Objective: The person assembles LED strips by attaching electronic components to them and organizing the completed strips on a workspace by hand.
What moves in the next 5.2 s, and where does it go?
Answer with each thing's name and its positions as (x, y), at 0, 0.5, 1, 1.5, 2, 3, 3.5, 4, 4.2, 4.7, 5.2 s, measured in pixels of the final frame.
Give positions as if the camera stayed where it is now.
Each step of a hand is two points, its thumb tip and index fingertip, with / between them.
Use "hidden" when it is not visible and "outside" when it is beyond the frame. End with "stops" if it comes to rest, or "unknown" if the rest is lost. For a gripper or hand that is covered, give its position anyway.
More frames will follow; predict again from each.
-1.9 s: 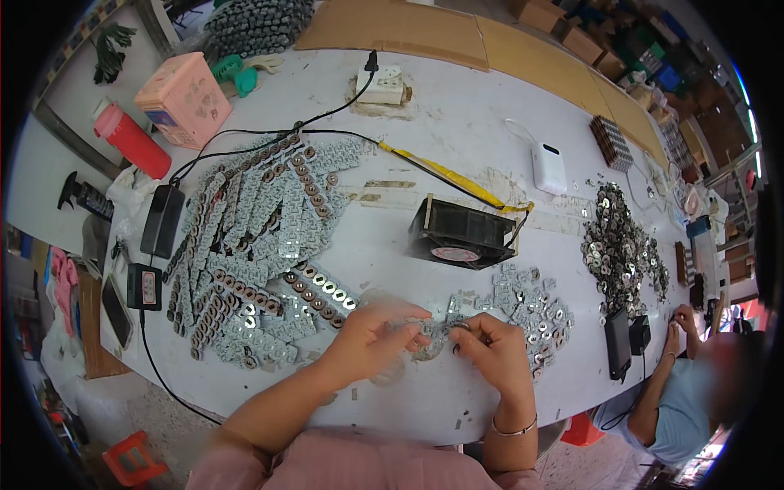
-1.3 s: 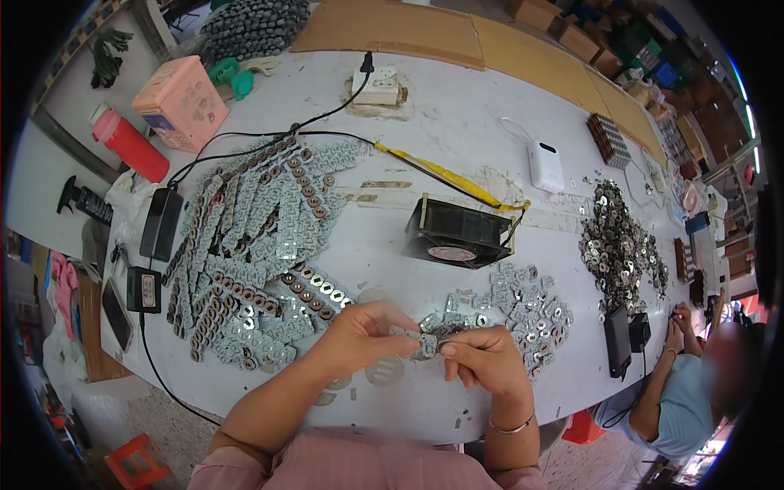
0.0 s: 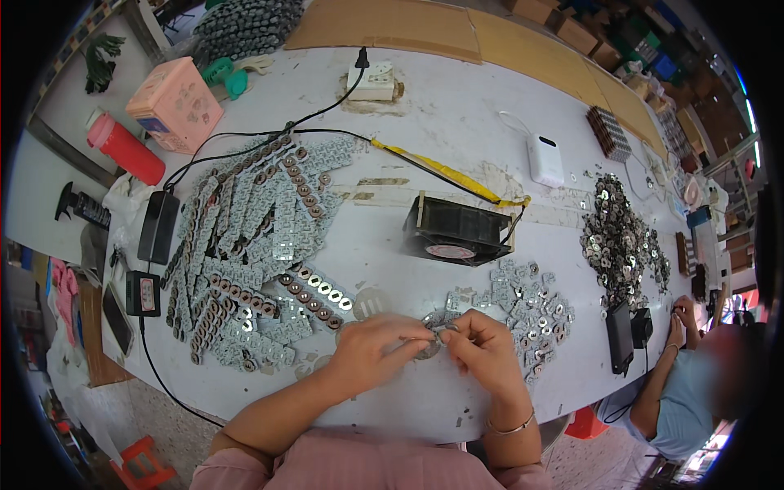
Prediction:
LED board strip with shiny rings: (323, 288) (323, 288) (323, 288) (323, 288) (323, 288) (323, 288) (323, 288) (342, 309) (353, 310) (393, 303) (413, 328)
left hand: (413, 344)/(424, 332) (410, 343)/(414, 329) (416, 340)/(422, 326) (413, 336)/(415, 325) (416, 344)/(422, 327) (416, 348)/(421, 335) (432, 352)/(427, 341) (334, 309)/(340, 295) (343, 310)/(347, 298) (408, 308)/(410, 272) (402, 334)/(416, 316)
right hand: (448, 328)/(452, 338) (440, 342)/(430, 336) (442, 329)/(438, 338) (442, 329)/(439, 340) (449, 338)/(448, 340) (438, 342)/(429, 345) (453, 329)/(448, 340) (533, 331)/(535, 334) (544, 334)/(546, 333) (412, 353)/(417, 348) (444, 318)/(446, 318)

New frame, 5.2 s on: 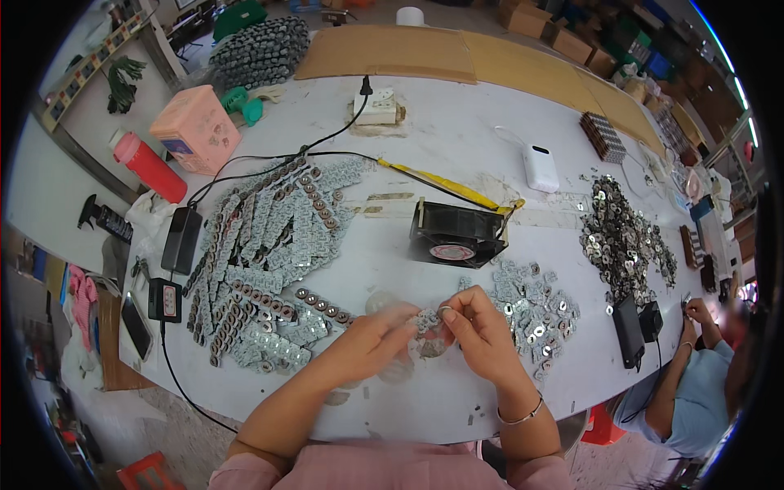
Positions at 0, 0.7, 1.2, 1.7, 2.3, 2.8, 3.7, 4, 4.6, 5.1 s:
LED board strip with shiny rings: (419, 322) (402, 337) (410, 344) (411, 329) (410, 329) (410, 339) (414, 326) (415, 329) (416, 327) (420, 322)
left hand: (409, 331)/(422, 314) (406, 345)/(407, 330) (410, 354)/(410, 342) (413, 338)/(412, 326) (417, 336)/(420, 319) (408, 347)/(415, 334) (416, 334)/(420, 319) (416, 332)/(420, 321) (417, 335)/(420, 320) (413, 329)/(416, 316)
right hand: (448, 313)/(451, 314) (440, 339)/(436, 337) (442, 342)/(429, 345) (438, 325)/(437, 331) (461, 314)/(461, 321) (446, 340)/(442, 347) (442, 322)/(440, 332) (445, 317)/(444, 330) (448, 334)/(444, 334) (442, 323)/(441, 331)

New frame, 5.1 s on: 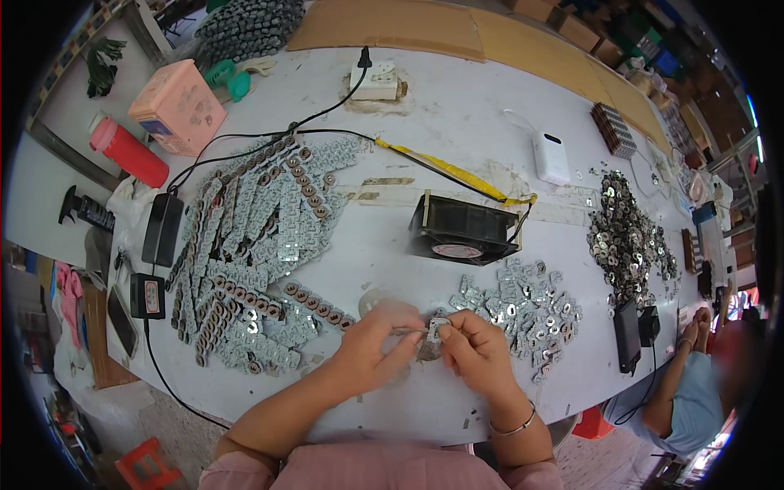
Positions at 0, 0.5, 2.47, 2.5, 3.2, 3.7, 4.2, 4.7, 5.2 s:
LED board strip with shiny rings: (419, 330) (423, 329) (417, 335) (417, 336) (433, 336) (443, 329) (428, 330) (437, 326) (435, 327)
left hand: (410, 335)/(415, 322) (411, 334)/(415, 321) (417, 352)/(418, 337) (418, 348)/(420, 333) (416, 344)/(426, 332) (422, 340)/(436, 328) (419, 336)/(418, 320) stops
right hand: (442, 328)/(440, 336) (439, 326)/(438, 334) (445, 334)/(440, 342) (447, 330)/(444, 339) (449, 328)/(447, 340) (461, 322)/(461, 327) (442, 333)/(441, 327) (450, 328)/(444, 333) (447, 331)/(439, 330)

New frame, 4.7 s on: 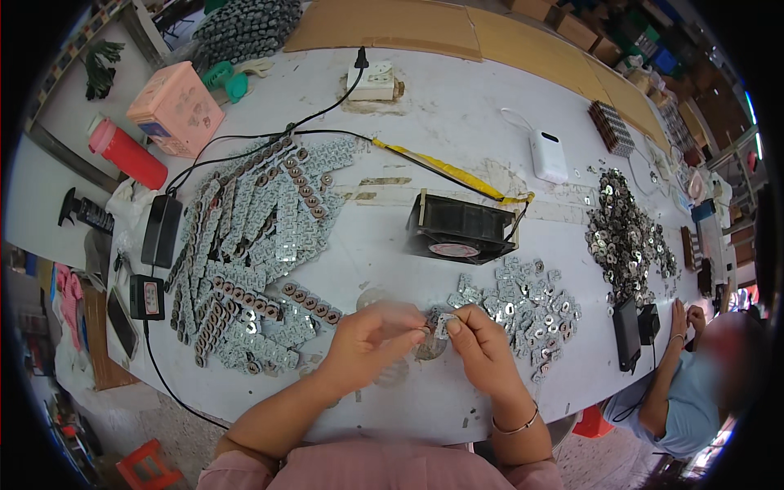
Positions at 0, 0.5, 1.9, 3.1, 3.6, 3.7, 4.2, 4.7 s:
LED board strip with shiny rings: (435, 325) (434, 325) (429, 340) hidden hidden hidden hidden hidden
LED board strip with brown rings: (312, 304) (312, 304) (312, 304) hidden (435, 350) (449, 347) (416, 326) (396, 349)
left hand: (417, 338)/(417, 325) (414, 335)/(417, 324) (414, 346)/(425, 327) (347, 340)/(355, 312) (410, 351)/(409, 333) (419, 346)/(424, 331) (413, 343)/(415, 326) (399, 355)/(398, 348)
right hand: (449, 326)/(443, 332) (446, 330)/(438, 328) (434, 338)/(429, 341) (513, 302)/(518, 300) (442, 324)/(432, 326) (447, 323)/(443, 321) (466, 309)/(461, 305) (436, 346)/(433, 346)

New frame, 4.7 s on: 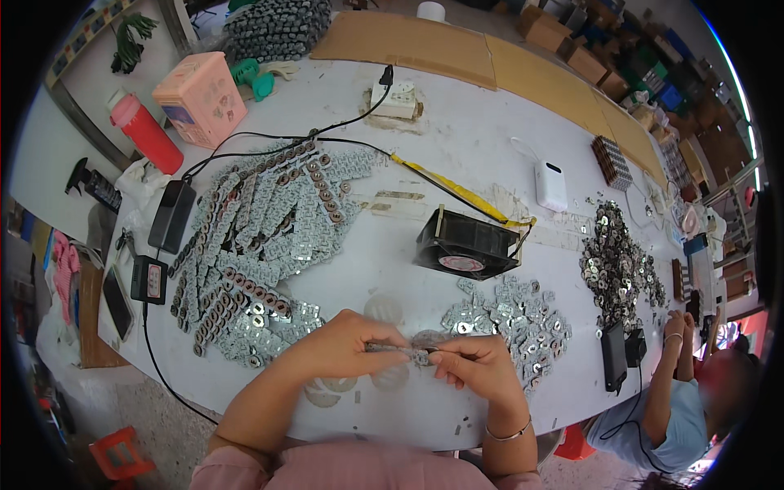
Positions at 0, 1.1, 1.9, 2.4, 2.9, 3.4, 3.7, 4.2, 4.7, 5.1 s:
LED board strip with brown rings: (402, 352) (413, 342) (413, 335) (408, 344) (402, 340) (404, 341) (403, 342) (413, 339) (425, 340) (413, 337)
left hand: (402, 360)/(400, 353) (413, 348)/(419, 336) (414, 341)/(419, 330) (409, 350)/(411, 341) (404, 346)/(406, 339) (404, 349)/(407, 340) (401, 344)/(404, 336) (415, 345)/(419, 333) (419, 345)/(425, 332) (417, 350)/(426, 333)
right hand: (437, 354)/(433, 354) (440, 336)/(439, 342) (457, 337)/(457, 334) (441, 356)/(435, 360) (439, 355)/(428, 357) (437, 357)/(425, 355) (440, 353)/(428, 353) (447, 338)/(437, 341) (445, 339)/(439, 342) (467, 335)/(469, 337)

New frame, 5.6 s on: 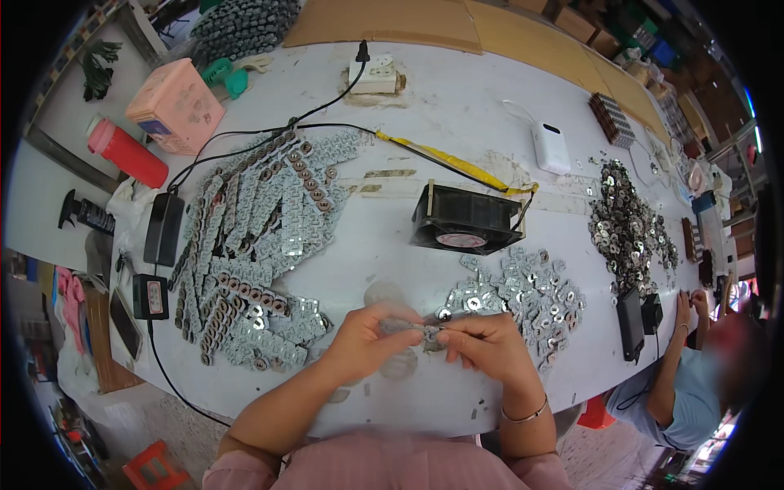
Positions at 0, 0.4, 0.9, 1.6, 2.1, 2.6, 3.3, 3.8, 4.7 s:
LED board strip with brown rings: (414, 328) (424, 325) (433, 320) (427, 319) (447, 322) (447, 321) (451, 326) (454, 319) (425, 320)
left hand: (413, 334)/(414, 319) (422, 338)/(426, 323) (417, 327)/(420, 316) (414, 328)/(416, 310) (429, 336)/(431, 322) (429, 323)/(434, 310) (437, 331)/(438, 318) (427, 327)/(430, 313) (416, 332)/(417, 320)
right hand: (446, 332)/(442, 335) (448, 318)/(443, 335) (444, 318)/(443, 331) (454, 331)/(449, 322) (453, 322)/(446, 333) (459, 315)/(455, 327) (467, 332)/(461, 324) (458, 320)/(450, 328) (481, 305)/(484, 305)

